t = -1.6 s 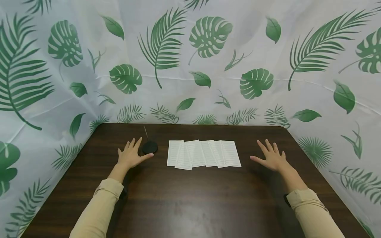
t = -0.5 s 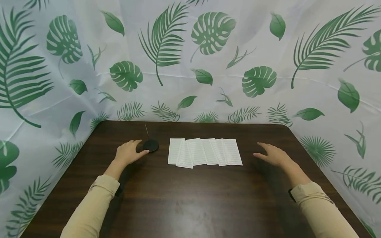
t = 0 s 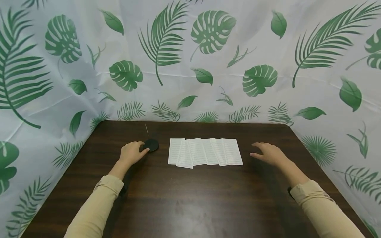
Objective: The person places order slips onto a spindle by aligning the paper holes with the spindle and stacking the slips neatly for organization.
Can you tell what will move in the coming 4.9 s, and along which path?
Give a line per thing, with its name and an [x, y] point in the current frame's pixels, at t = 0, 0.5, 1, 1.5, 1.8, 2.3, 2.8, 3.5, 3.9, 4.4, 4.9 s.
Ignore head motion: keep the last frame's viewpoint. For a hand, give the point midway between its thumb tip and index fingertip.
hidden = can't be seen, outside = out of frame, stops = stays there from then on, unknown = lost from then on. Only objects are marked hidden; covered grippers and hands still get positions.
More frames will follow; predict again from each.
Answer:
right hand: [257, 150] [245, 149] [227, 149] [207, 149] [203, 148] [191, 147] [181, 146] [180, 150] [179, 151] [178, 152] [176, 151]

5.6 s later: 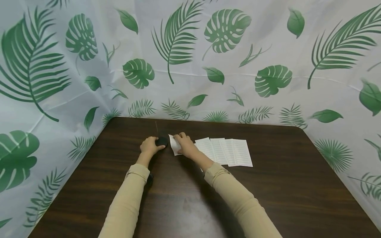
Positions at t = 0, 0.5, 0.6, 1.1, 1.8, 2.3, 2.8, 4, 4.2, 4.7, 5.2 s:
white lined order slip: [176, 145] [175, 141] [176, 139] [179, 144] [180, 143] [184, 142] [183, 142] [180, 140] [178, 138] [174, 133] [166, 127]
left hand: [168, 141] [168, 141] [168, 141] [168, 141] [168, 141] [163, 139] [179, 140] [180, 132] [178, 131] [173, 126] [164, 119]
right hand: [182, 144] [186, 140] [187, 138] [186, 143] [188, 140] [192, 140] [191, 140] [193, 140] [192, 145] [188, 143] [179, 136]

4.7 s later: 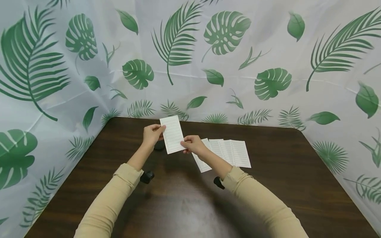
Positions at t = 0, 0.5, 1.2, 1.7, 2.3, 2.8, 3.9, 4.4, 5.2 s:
white lined order slip: [173, 134] [165, 128] [162, 128] [162, 129] [162, 130] [162, 133] [164, 150] stops
left hand: [172, 126] [163, 119] [161, 120] [161, 121] [162, 122] [161, 124] [163, 141] stops
right hand: [187, 144] [178, 137] [175, 136] [176, 138] [176, 139] [175, 142] [178, 157] [180, 156] [189, 152]

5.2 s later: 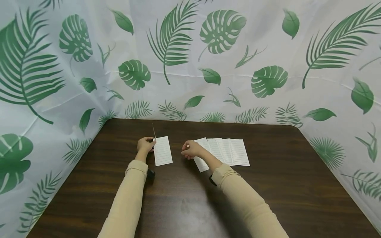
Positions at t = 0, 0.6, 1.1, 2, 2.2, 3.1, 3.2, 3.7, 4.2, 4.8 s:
white lined order slip: [205, 149] [205, 149] [204, 152] [202, 151] [202, 149] [199, 146] [199, 145] [200, 145] [201, 145] [197, 144]
right hand: [188, 152] [203, 146] [210, 145] [209, 147] [210, 147] [209, 144] [209, 143] [210, 145] [211, 144] [206, 144]

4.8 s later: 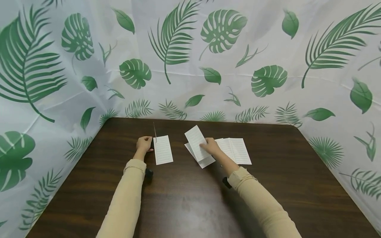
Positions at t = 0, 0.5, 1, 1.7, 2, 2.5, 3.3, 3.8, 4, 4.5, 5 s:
white lined order slip: [197, 143] [193, 144] [189, 146] [181, 149] [180, 150] [177, 150] [167, 138] [164, 132] [163, 131] [161, 129] [161, 129]
left hand: [160, 136] [157, 139] [157, 139] [177, 143] [179, 145] [176, 143] [165, 129] [159, 121] stops
right hand: [206, 143] [202, 145] [197, 146] [191, 151] [189, 152] [188, 154] [177, 143] [176, 140] [175, 138] [173, 136] [172, 135]

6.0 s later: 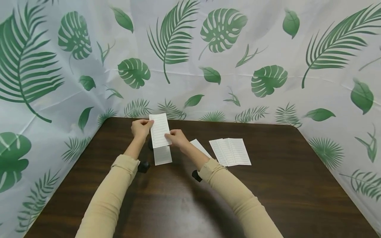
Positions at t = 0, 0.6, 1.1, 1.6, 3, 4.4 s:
white lined order slip: [160, 130] [160, 131] [161, 136] [161, 141] [162, 150] [163, 149]
left hand: [159, 121] [159, 121] [159, 127] [160, 131] [159, 140] [161, 138]
right hand: [172, 136] [172, 140] [174, 143] [176, 149] [179, 156] [179, 154]

